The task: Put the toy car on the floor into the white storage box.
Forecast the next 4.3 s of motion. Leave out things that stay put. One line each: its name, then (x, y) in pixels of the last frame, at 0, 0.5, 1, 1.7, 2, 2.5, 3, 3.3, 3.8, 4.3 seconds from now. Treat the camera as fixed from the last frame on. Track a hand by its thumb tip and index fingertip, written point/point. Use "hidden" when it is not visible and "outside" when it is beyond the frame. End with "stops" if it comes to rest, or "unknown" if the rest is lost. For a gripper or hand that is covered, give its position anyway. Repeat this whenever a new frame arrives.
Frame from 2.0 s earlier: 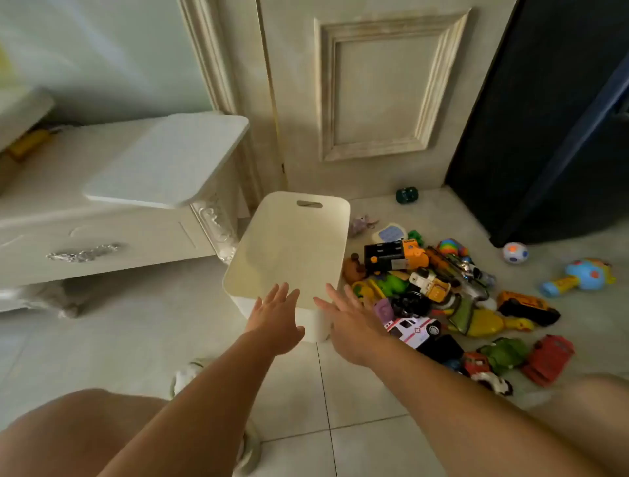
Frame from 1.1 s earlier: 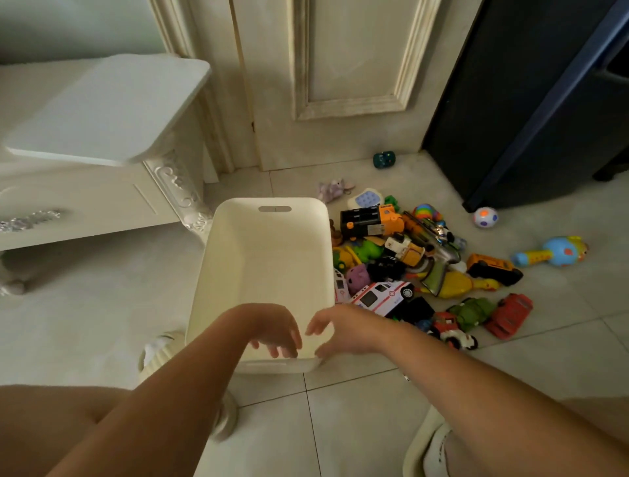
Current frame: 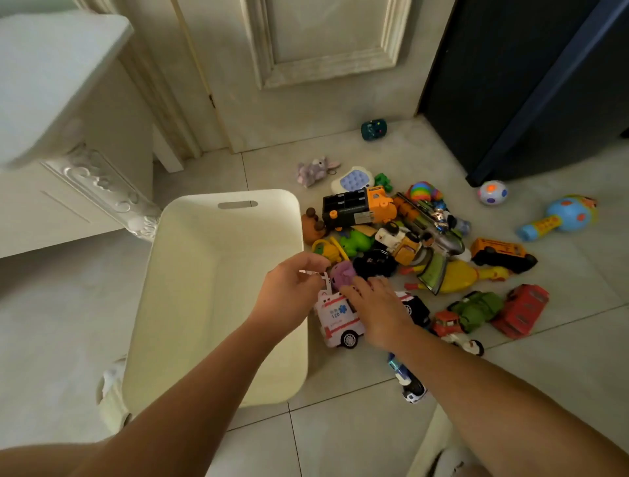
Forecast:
large white toy ambulance: (362, 315) (312, 237) (222, 263) (246, 252) stops
green and black toy truck: (417, 311) (417, 311) (417, 311) (417, 311) (417, 311) (417, 311) (405, 301) (369, 315) (382, 323) (361, 329)
left hand: (315, 272)/(329, 265) (304, 258)/(281, 216) (201, 280)/(191, 238) (210, 276)/(216, 281) (233, 258)/(242, 256) (360, 248)/(365, 229) (358, 305)/(346, 302) (367, 283)/(367, 297) (386, 338)/(387, 329) (360, 334)/(353, 326)
right hand: (363, 322)/(342, 281) (317, 267)/(337, 197) (219, 281)/(229, 225) (252, 257)/(249, 230) (244, 224)/(238, 200) (402, 273)/(398, 271) (378, 325)/(389, 297) (358, 300)/(354, 292) (391, 333)/(391, 326) (366, 326)/(364, 312)

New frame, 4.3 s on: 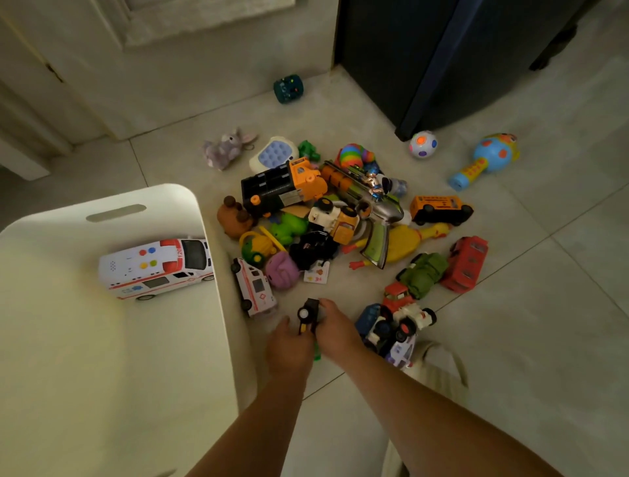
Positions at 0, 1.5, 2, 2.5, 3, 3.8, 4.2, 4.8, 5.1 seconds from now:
green and black toy truck: (311, 325) (56, 310) (154, 337) (173, 318) (179, 313) (181, 318) stops
blue toy truck: (376, 328) (145, 275) (170, 310) (200, 297) (206, 294) (208, 310) stops
red and cream toy tractor: (407, 307) (407, 307) (407, 307) (407, 307) (407, 307) (398, 303) (394, 301) (316, 313) (319, 325)
white toy police car: (401, 351) (401, 351) (401, 351) (401, 351) (401, 351) (401, 351) (401, 351) (401, 351) (380, 368)
left hand: (309, 332)/(302, 323) (61, 300)/(78, 305) (155, 337)/(161, 337) (168, 323)/(160, 328) (177, 328)/(177, 312) (349, 288)/(357, 277) (362, 320)/(358, 310) (323, 305)/(302, 291) (326, 321)/(309, 316)
right hand: (314, 323)/(311, 306) (117, 304)/(159, 213) (163, 334)/(176, 303) (202, 322)/(202, 302) (210, 312)/(218, 291) (389, 289)/(386, 282) (402, 311)/(407, 287) (388, 300)/(399, 289) (373, 354)/(393, 323)

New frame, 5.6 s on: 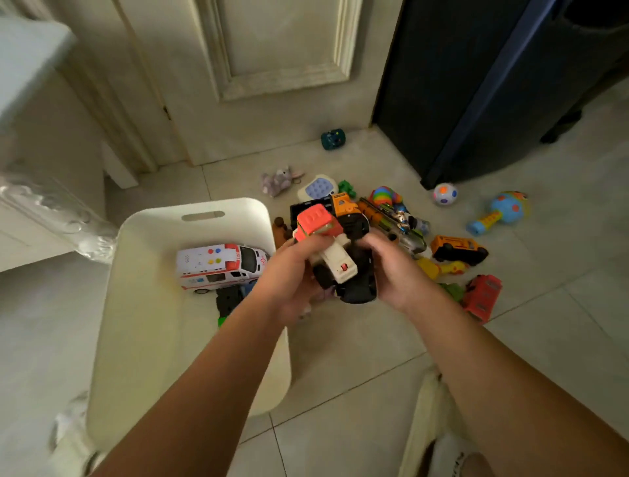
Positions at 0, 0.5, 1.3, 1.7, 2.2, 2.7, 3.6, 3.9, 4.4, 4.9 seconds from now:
red and cream toy tractor: (327, 244) (138, 287) (174, 310) (192, 395) (192, 387) (190, 385) stops
white toy police car: (358, 264) (190, 314) (159, 345) (172, 330) (182, 328) stops
black toy motorcycle: (344, 267) (344, 267) (344, 267) (344, 267) (344, 267) (344, 267) (342, 265) (350, 268) (316, 243) (273, 222)
small white toy ambulance: (299, 294) (299, 294) (299, 294) (299, 294) (299, 294) (299, 294) (299, 294) (299, 294) (299, 294) (289, 274)
left hand: (325, 245)/(336, 235) (145, 289)/(144, 276) (168, 305)/(162, 307) (153, 321)/(159, 303) (164, 330)/(170, 318) (216, 245)/(225, 230) (310, 250)/(317, 248) (327, 257)/(316, 259) (317, 242)/(312, 224) (276, 224)/(280, 205)
right hand: (347, 238)/(331, 233) (186, 291)/(199, 291) (160, 296)/(159, 300) (185, 390)/(189, 382) (202, 373)/(208, 357) (233, 261)/(214, 263) (333, 268)/(339, 261) (358, 274)/(351, 263) (348, 263)/(336, 265) (288, 287)/(300, 275)

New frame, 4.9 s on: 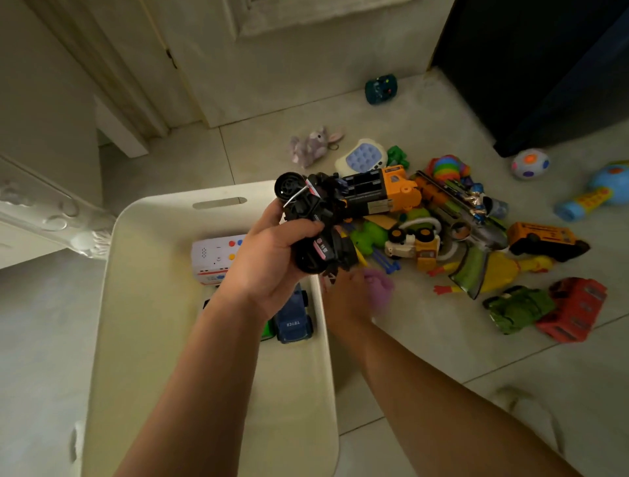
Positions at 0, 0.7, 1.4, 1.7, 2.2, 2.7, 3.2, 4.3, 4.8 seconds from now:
red and cream toy tractor: (209, 408) (209, 408) (209, 408) (209, 408) (209, 408) (209, 408) (210, 400) (210, 391) (210, 391)
black toy motorcycle: (314, 222) (203, 284) (184, 365) (197, 370) (240, 385) (257, 402) (251, 385) stops
small white toy ambulance: (330, 278) (339, 279) (286, 419) (283, 403) (297, 386) stops
left hand: (321, 229)/(325, 197) (213, 276)/(239, 256) (198, 347)/(188, 323) (215, 355)/(215, 352) (229, 390)/(242, 362) (201, 367)/(209, 360) (166, 339)/(183, 306) (196, 314)/(206, 291) (385, 269)/(394, 253)
right hand: (327, 288)/(340, 272) (351, 235)/(336, 227) (285, 382)/(288, 349) (284, 359)/(289, 342) (226, 355)/(247, 332) (248, 369)/(259, 344) (225, 405)/(230, 372) (225, 335)/(217, 347) (432, 251)/(426, 234)

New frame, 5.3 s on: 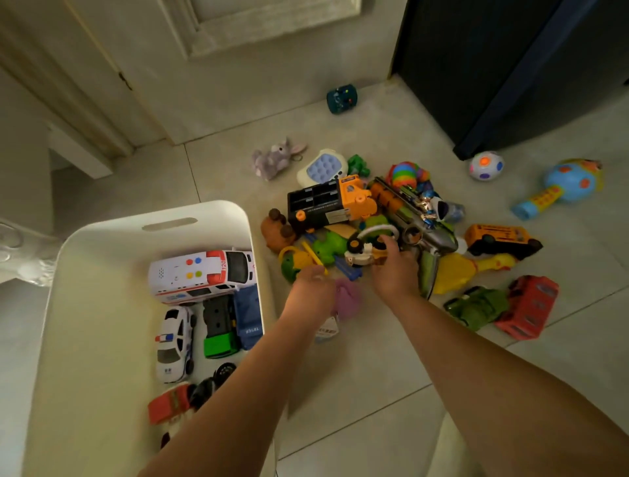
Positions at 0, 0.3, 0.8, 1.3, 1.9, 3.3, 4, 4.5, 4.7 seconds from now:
cream and yellow toy dump truck: (371, 252) (340, 258) (346, 287) (352, 286) (109, 328) (150, 427) (149, 420) stops
green toy military vehicle: (477, 307) (477, 307) (487, 292) (470, 309) (198, 262) (187, 329) stops
left hand: (332, 282)/(326, 265) (351, 266)/(334, 251) (366, 287)/(357, 285) (370, 289)/(364, 286) (112, 334)/(108, 337) (95, 376)/(109, 366) (228, 275)/(249, 261) (455, 314)/(459, 303) (451, 312)/(455, 302)
right hand: (372, 260)/(383, 236) (357, 259)/(354, 252) (476, 286)/(491, 281) (444, 297)/(458, 301) (172, 321)/(169, 309) (140, 436)/(161, 438) (274, 294)/(258, 299) (513, 308)/(518, 297) (504, 310)/(509, 301)

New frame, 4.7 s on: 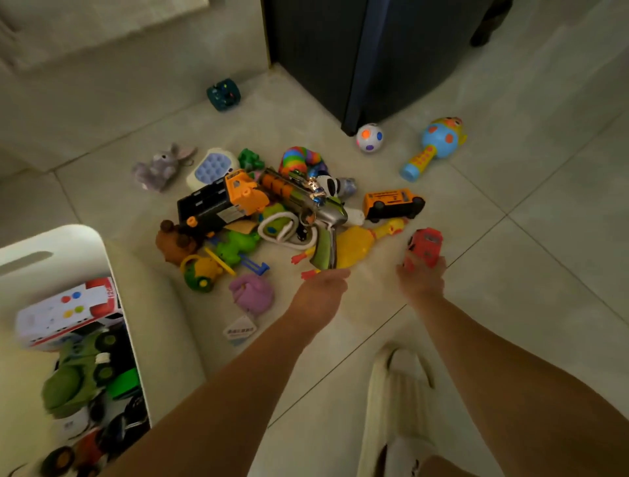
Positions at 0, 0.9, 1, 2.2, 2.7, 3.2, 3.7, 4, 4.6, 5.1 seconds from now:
red toy double-decker bus: (425, 250) (286, 266) (284, 262) outside (22, 422) (58, 412) (165, 332) (184, 340) (217, 388) (193, 402)
orange toy school bus: (393, 205) (393, 202) (394, 204) outside (69, 447) outside outside (132, 470) outside outside
left hand: (340, 280)/(347, 269) (304, 243)/(295, 241) (301, 237)/(293, 236) outside outside outside (89, 447)/(101, 403) (150, 444)/(140, 397) (86, 471)/(94, 426) outside/(82, 431)
right hand: (401, 266)/(406, 256) (381, 205)/(380, 205) (376, 210)/(384, 192) outside (27, 472)/(43, 429) (29, 440)/(34, 461) (52, 379)/(92, 349) (79, 373)/(105, 327) (118, 429)/(152, 371) (125, 460)/(130, 401)

